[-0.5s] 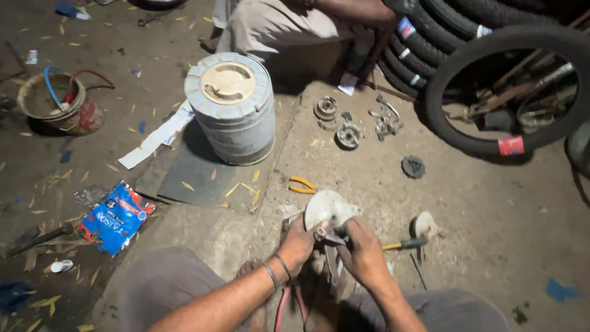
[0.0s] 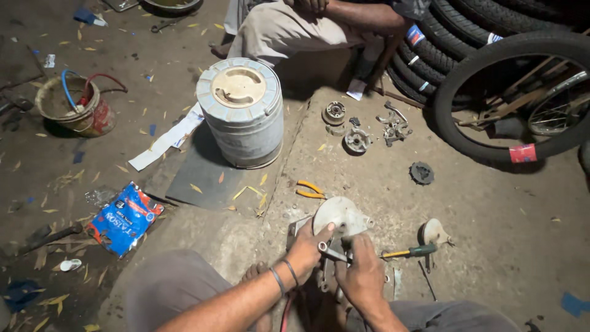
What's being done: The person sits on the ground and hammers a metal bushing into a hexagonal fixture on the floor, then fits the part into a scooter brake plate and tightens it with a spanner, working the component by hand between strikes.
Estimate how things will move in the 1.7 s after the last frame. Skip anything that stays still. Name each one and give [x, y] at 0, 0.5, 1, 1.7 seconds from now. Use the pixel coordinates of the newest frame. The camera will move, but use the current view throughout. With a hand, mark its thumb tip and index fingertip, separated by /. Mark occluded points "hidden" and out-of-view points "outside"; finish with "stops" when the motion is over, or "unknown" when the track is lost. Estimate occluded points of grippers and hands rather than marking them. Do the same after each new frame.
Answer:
round silver brake plate: [339, 219] [339, 217] [341, 216] [328, 213]
metal ring spanner: [336, 255] [340, 249] [341, 242] [342, 240]
left hand: [331, 226]/[334, 218] [333, 225]/[334, 217] [335, 221]/[336, 207] [326, 220]/[326, 210]
right hand: [342, 258]/[347, 242] [343, 255]/[347, 242] [342, 245]/[346, 235] [337, 251]/[341, 240]

